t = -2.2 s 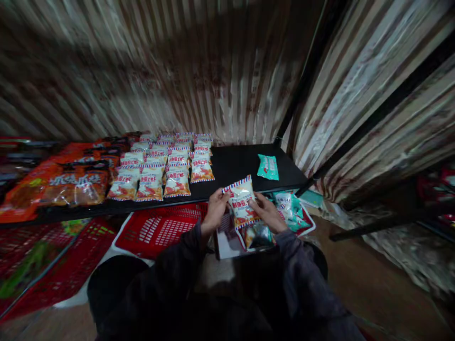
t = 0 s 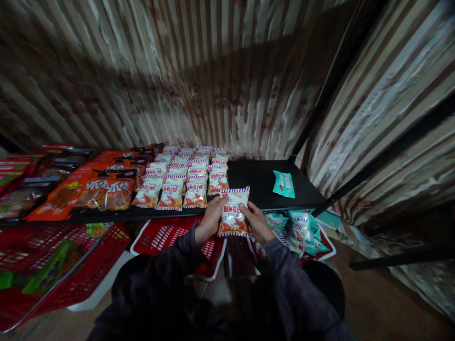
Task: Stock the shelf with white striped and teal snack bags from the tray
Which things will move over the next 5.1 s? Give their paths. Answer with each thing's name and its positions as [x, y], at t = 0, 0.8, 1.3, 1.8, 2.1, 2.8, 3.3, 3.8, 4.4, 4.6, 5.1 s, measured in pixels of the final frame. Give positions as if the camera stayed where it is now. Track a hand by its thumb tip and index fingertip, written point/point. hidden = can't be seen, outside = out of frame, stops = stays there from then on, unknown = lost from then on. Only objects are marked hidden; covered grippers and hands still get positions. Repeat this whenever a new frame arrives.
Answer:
white striped snack bag: [234, 211] [231, 195] [228, 191] [227, 192] [227, 189] [222, 191] [218, 195] [223, 200] [223, 202] [226, 199] [231, 197]
left hand: [231, 196]/[228, 200] [224, 188]/[225, 192] [226, 196]/[226, 197] [222, 199]/[216, 186] [220, 195]/[222, 186] [223, 192]/[224, 186] [219, 191]/[217, 185] [222, 195]/[224, 190] [218, 190]/[222, 191] [222, 194]/[227, 190] [226, 201]/[229, 197]
right hand: [239, 204]/[238, 202] [235, 199]/[235, 195] [232, 200]/[235, 191] [229, 202]/[235, 191] [228, 200]/[235, 189] [223, 214]/[222, 193] [228, 209]/[226, 197] [232, 188]/[229, 189] [230, 189]/[229, 191] [234, 185]/[233, 189] [240, 179]/[240, 184]

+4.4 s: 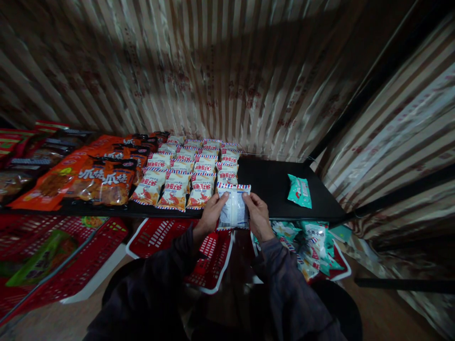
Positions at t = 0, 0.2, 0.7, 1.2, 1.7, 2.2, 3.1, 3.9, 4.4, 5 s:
white striped snack bag: [233, 207] [237, 203] [242, 202] [243, 201] [237, 195] [238, 193] [250, 193] [243, 197] [240, 203] [237, 193]
left hand: [229, 193]/[232, 193] [234, 198]/[237, 193] [239, 208]/[240, 202] [238, 207]/[239, 203] [234, 201]/[235, 195] [233, 199]/[234, 193] [239, 211]/[244, 197] [236, 209]/[232, 194] [230, 213]/[228, 198] [227, 208]/[227, 190]
right hand: [243, 193]/[241, 194] [248, 189]/[245, 192] [255, 182]/[253, 188] [255, 182]/[256, 181] [242, 209]/[243, 197] [243, 209]/[246, 195] [252, 208]/[255, 196] [254, 205]/[246, 203] [250, 203]/[246, 203] [245, 193]/[244, 192]

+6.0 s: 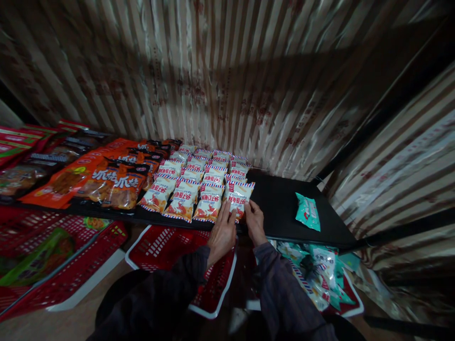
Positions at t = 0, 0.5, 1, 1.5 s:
right hand: [245, 203]/[243, 198] [254, 198]/[252, 195] [255, 185]/[250, 187] [244, 181]/[246, 181]

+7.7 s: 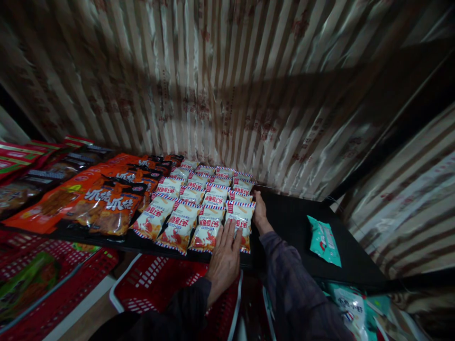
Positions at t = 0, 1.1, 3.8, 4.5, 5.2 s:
white striped snack bag: hidden hidden hidden outside [308, 338]
white striped snack bag: hidden hidden hidden outside [340, 332]
left hand: [233, 250]/[243, 229] [232, 251]/[244, 230] [238, 250]/[245, 229] [246, 264]/[257, 247] outside/[296, 315]
right hand: [257, 192]/[251, 190] [262, 196]/[255, 194] [260, 212]/[250, 208] [267, 272]/[262, 252] [333, 326]/[334, 311]

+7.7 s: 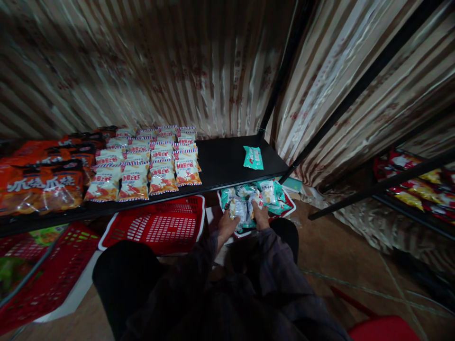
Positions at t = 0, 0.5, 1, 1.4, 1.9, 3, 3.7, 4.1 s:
white striped snack bag: [237, 211] [237, 210] [237, 211] [236, 211] [233, 209] [233, 204] [228, 203] [230, 198]
white striped snack bag: [255, 204] [253, 203] [252, 202] [248, 198] [245, 198] [249, 197] hidden hidden
left hand: [238, 217]/[234, 212] [238, 217]/[234, 212] [238, 217]/[234, 212] [237, 216]/[233, 211] [236, 216]/[233, 211] [236, 212]/[226, 200] [228, 208]/[224, 195] [233, 199]/[230, 191]

